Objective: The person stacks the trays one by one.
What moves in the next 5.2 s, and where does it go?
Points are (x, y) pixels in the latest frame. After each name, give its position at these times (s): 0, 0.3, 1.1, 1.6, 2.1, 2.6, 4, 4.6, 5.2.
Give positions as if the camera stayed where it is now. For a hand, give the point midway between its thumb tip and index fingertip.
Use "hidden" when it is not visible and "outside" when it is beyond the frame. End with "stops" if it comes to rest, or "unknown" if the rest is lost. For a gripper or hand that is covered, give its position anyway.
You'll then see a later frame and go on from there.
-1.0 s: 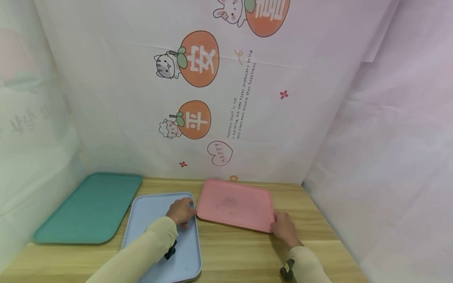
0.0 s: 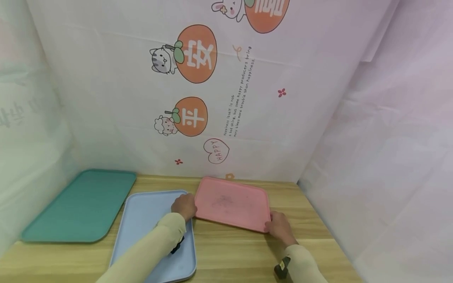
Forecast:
pink tray: (232, 204) (232, 205) (231, 202) (230, 203) (230, 202) (229, 206) (227, 217) (224, 214) (217, 210)
left hand: (197, 208) (198, 208) (196, 202) (197, 201) (197, 200) (193, 202) (187, 202) (182, 200) (179, 200)
right hand: (271, 223) (272, 220) (272, 219) (273, 220) (273, 217) (275, 208) (274, 212) (270, 213) (264, 211)

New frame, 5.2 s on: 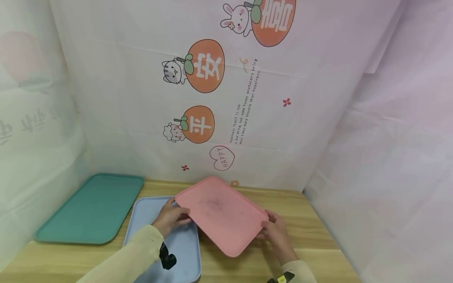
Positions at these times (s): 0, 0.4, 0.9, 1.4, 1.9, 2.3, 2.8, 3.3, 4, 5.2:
pink tray: (222, 215) (215, 214) (204, 217) (190, 220) (178, 224) (176, 229) (172, 234) (168, 236) (162, 235) (159, 237)
left hand: (186, 204) (182, 209) (171, 210) (155, 211) (143, 212) (139, 215) (136, 216) stops
right hand: (268, 217) (260, 217) (250, 221) (233, 226) (221, 228) (214, 224) (205, 221) (201, 221) (197, 221) (198, 226)

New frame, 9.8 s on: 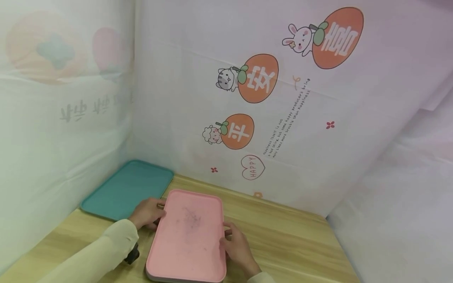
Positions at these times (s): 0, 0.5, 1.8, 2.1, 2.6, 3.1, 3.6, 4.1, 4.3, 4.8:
left hand: (171, 208) (163, 205) (127, 194) (119, 192) (107, 192) (100, 193) (97, 194) (95, 195) (95, 196) (92, 197)
right hand: (225, 231) (224, 226) (194, 216) (188, 216) (175, 216) (168, 214) (166, 211) (161, 209) (159, 209) (154, 210)

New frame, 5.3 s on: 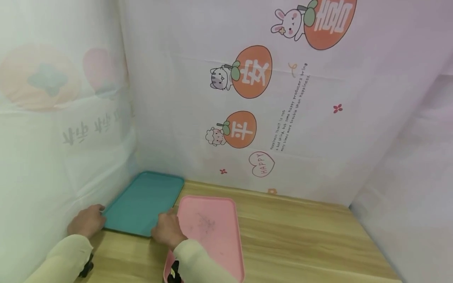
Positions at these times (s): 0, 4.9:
teal tray: (142, 203) (156, 208)
right hand: (162, 231) (194, 204)

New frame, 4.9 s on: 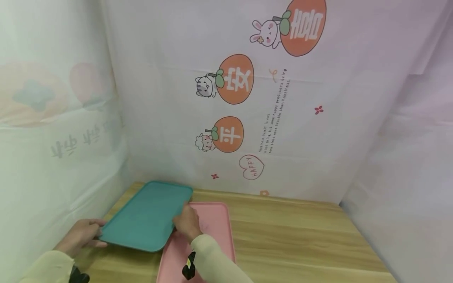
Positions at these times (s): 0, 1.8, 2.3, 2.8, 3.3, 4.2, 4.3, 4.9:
teal tray: (148, 215) (169, 222) (171, 221) (172, 225) (174, 227) (182, 234) (183, 235) (188, 236)
right hand: (186, 208) (208, 211) (210, 210) (212, 211) (214, 215) (219, 220) (219, 221) (224, 224)

